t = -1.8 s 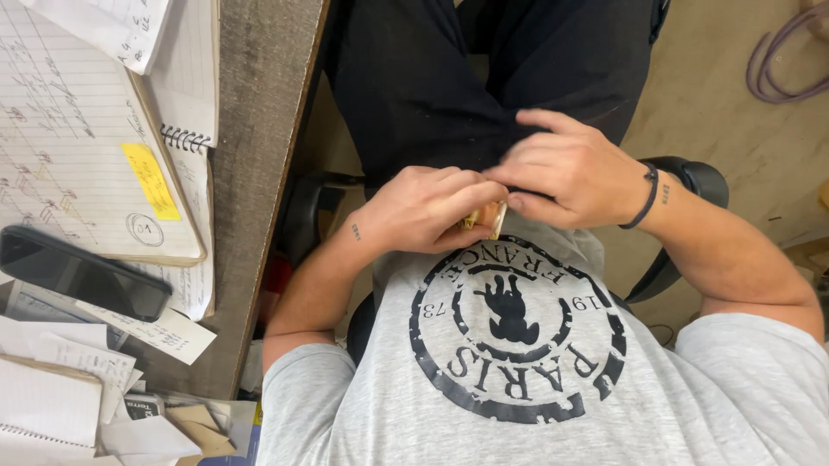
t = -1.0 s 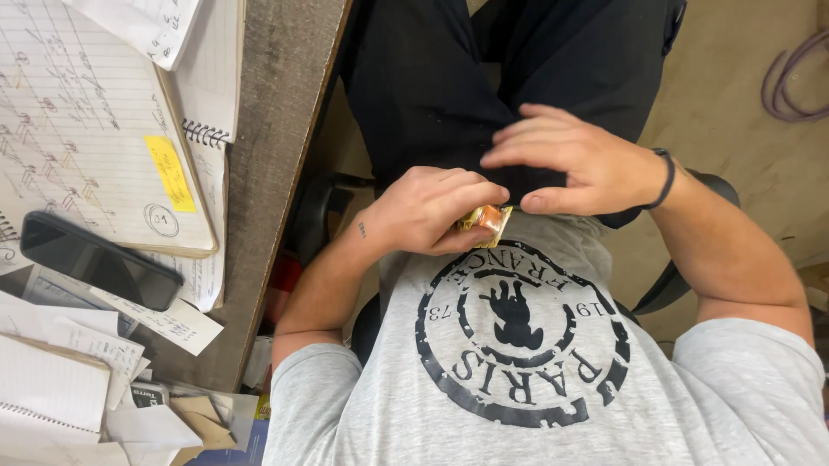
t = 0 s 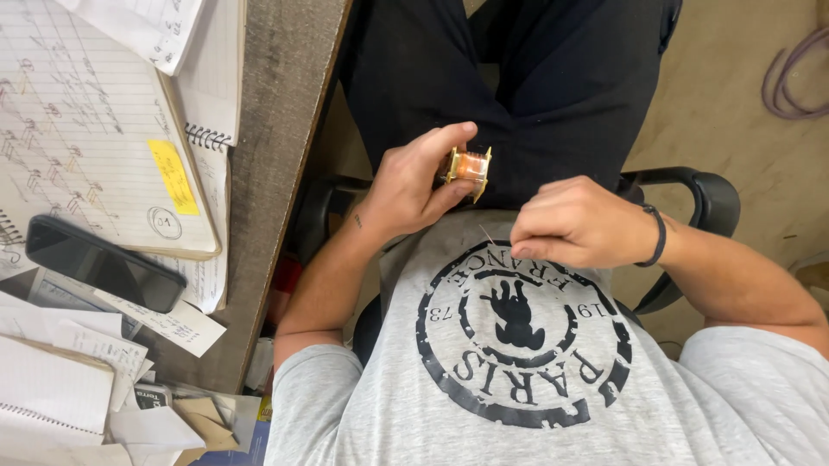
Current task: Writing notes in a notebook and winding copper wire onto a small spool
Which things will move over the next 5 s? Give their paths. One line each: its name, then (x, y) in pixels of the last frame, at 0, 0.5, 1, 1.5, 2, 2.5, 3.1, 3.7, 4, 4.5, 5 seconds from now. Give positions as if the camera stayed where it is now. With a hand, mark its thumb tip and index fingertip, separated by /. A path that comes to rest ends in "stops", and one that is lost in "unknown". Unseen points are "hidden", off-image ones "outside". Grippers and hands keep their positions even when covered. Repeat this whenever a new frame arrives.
small yellow spool wound with copper: (469, 168) (479, 206) (449, 239) (328, 305) (424, 239) (489, 197) (500, 195) (493, 185) (475, 194) (491, 220) (475, 212)
thin copper wire strand: (490, 237) (505, 208) (520, 180) (577, 158) (511, 147) (554, 136) (593, 126) (504, 225) (548, 145) (515, 201) (519, 183)
left hand: (475, 190)/(474, 127) (479, 213)/(499, 170) (445, 230)/(475, 215) (316, 286)/(344, 283) (421, 223)/(452, 203) (479, 179)/(500, 148) (494, 232)/(506, 151) (488, 218)/(493, 156) (469, 221)/(482, 166) (484, 240)/(495, 200) (464, 230)/(490, 161)
right hand: (515, 232)/(518, 233) (511, 169)/(486, 138) (549, 147)/(565, 152) (804, 34)/(808, 52) (757, 37)/(762, 19) (490, 223)/(483, 156) (493, 227)/(496, 168) (519, 224)/(527, 223) (592, 120)/(600, 129) (521, 210)/(511, 198) (595, 123)/(587, 96)

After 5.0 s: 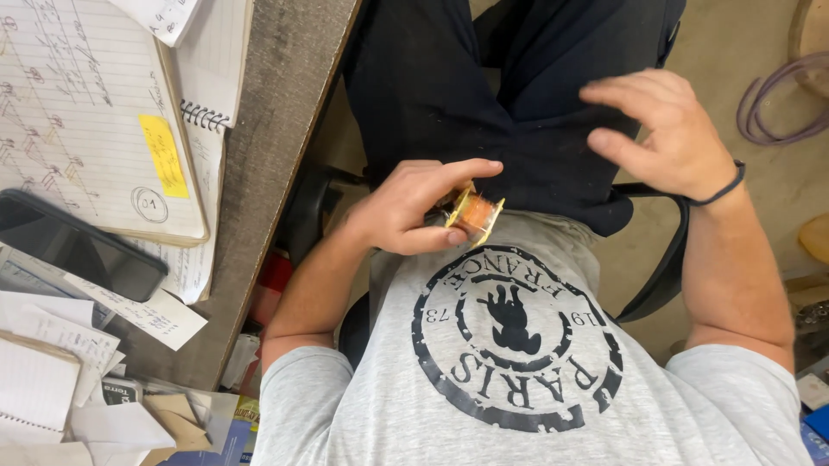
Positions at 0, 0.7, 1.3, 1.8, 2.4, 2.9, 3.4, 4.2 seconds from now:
small yellow spool wound with copper: (475, 214) (470, 210) (472, 183) (494, 217) (495, 222) (476, 207) (482, 183) (476, 194)
thin copper wire strand: (517, 188) (522, 167) hidden hidden hidden (517, 165) (518, 224) (511, 247)
left hand: (464, 231)/(492, 164) (454, 233)/(478, 153) (463, 211)/(473, 130) (484, 235)/(510, 160) (483, 241)/(517, 174) (460, 227)/(482, 152) (473, 209)/(488, 131) (467, 216)/(487, 140)
right hand: (592, 134)/(586, 107) (554, 146)/(561, 139) (521, 222)/(533, 227) (519, 194)/(510, 208) (540, 183)/(495, 169) (550, 154)/(552, 153) (545, 227)/(542, 241) (527, 250)/(534, 259)

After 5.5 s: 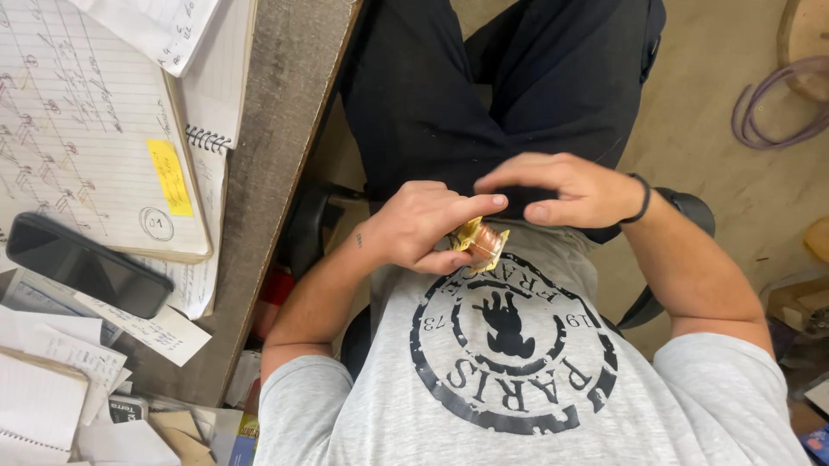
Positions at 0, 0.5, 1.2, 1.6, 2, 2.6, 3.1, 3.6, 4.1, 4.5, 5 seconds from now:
small yellow spool wound with copper: (483, 242) (490, 211) (480, 242) (477, 234) (455, 204) (462, 181) (459, 201) (478, 218) (484, 209) (491, 219) (490, 182)
thin copper wire strand: hidden (524, 193) (508, 209) (497, 219) (499, 223) (495, 220) (511, 167) (535, 140) (543, 126) (551, 113) (525, 97)
clear tape strip: hidden hidden hidden hidden hidden hidden hidden hidden (490, 174) (502, 188) (502, 231)
left hand: (463, 261)/(498, 196) (480, 243)/(489, 172) (472, 256)/(492, 208) (467, 250)/(492, 183) (434, 226)/(449, 151) (461, 213)/(458, 138) (447, 228)/(463, 162) (469, 224)/(479, 170) (472, 228)/(482, 142) (475, 242)/(496, 157) (486, 214)/(477, 124)
right hand: (523, 215)/(483, 182) (536, 193)/(538, 207) (570, 168)/(552, 129) (504, 222)/(507, 223) (523, 223)/(539, 223) (514, 223)/(523, 236) (546, 137)/(563, 160) (589, 85)/(610, 118) unknown

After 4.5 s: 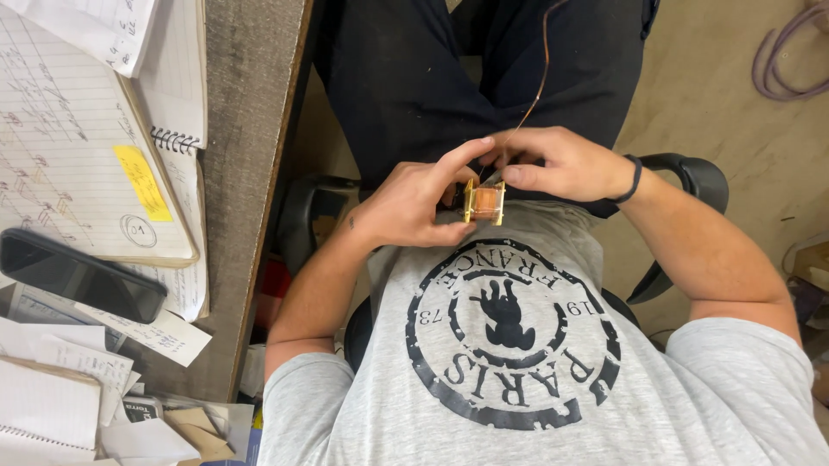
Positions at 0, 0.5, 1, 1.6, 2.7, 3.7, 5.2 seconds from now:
small yellow spool wound with copper: (484, 202) (480, 164) (425, 136) (508, 185) (449, 163) (490, 218) (420, 197)
thin copper wire strand: (540, 84) (510, 69) (509, 27) (577, 76) (480, 191) (510, 199) (483, 206)
clear tape strip: (494, 168) (494, 216) (652, 122) hidden hidden hidden hidden
left hand: (469, 227)/(484, 137) (477, 198)/(461, 102) (451, 163)/(422, 70) (490, 214)/(508, 118) (459, 195)/(410, 108) (484, 239)/(498, 161) (426, 221)/(398, 143)
right hand: (501, 170)/(485, 148) (512, 241)/(514, 236) (712, 114)/(696, 135) (565, 167)/(563, 116) (502, 206)/(507, 198) (502, 205)/(507, 190) (515, 217)/(525, 208)

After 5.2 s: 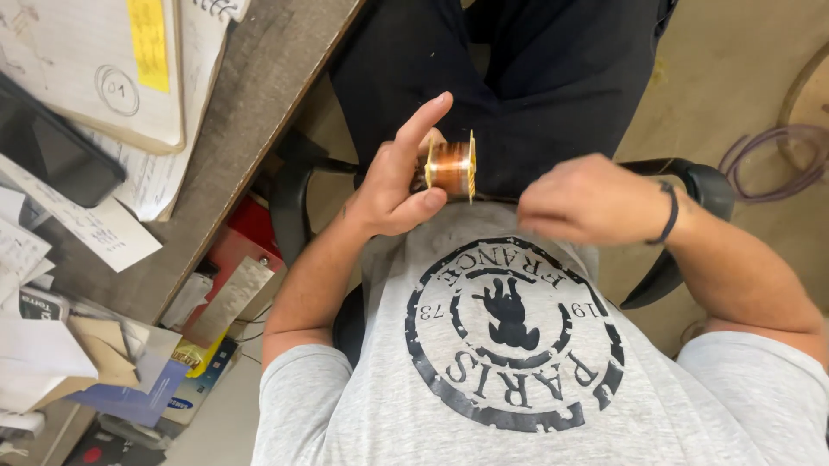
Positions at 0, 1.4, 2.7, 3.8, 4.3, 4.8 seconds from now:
small yellow spool wound with copper: (451, 167) (515, 220) (470, 216) (487, 191) (472, 145) (474, 212)
thin copper wire strand: (496, 199) (698, 84) (569, 117) (551, 174) (505, 191) hidden
left hand: (450, 194)/(446, 102) (494, 239)/(560, 172) (456, 233)/(486, 152) (463, 213)/(525, 133) (456, 177)/(479, 76) (458, 232)/(490, 147)
right hand: (526, 220)/(535, 214) (570, 178)/(547, 141) (639, 33)/(650, 41) (579, 174)/(595, 116) (523, 209)/(534, 223) (510, 181)/(488, 152)

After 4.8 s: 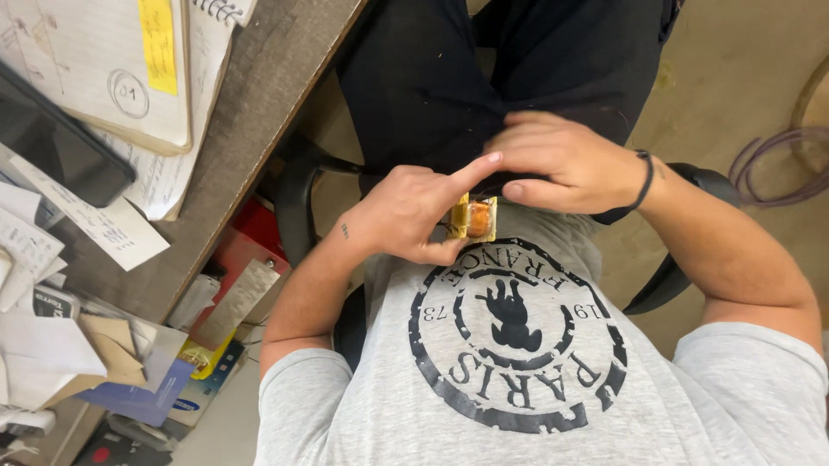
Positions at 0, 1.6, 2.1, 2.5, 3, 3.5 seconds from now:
small yellow spool wound with copper: (475, 219) (478, 180) (455, 155) (455, 149) stops
thin copper wire strand: hidden (577, 140) (555, 98) stops
left hand: (460, 239)/(490, 156) (463, 187)/(512, 160) (444, 167)/(483, 127) (445, 167)/(484, 123) stops

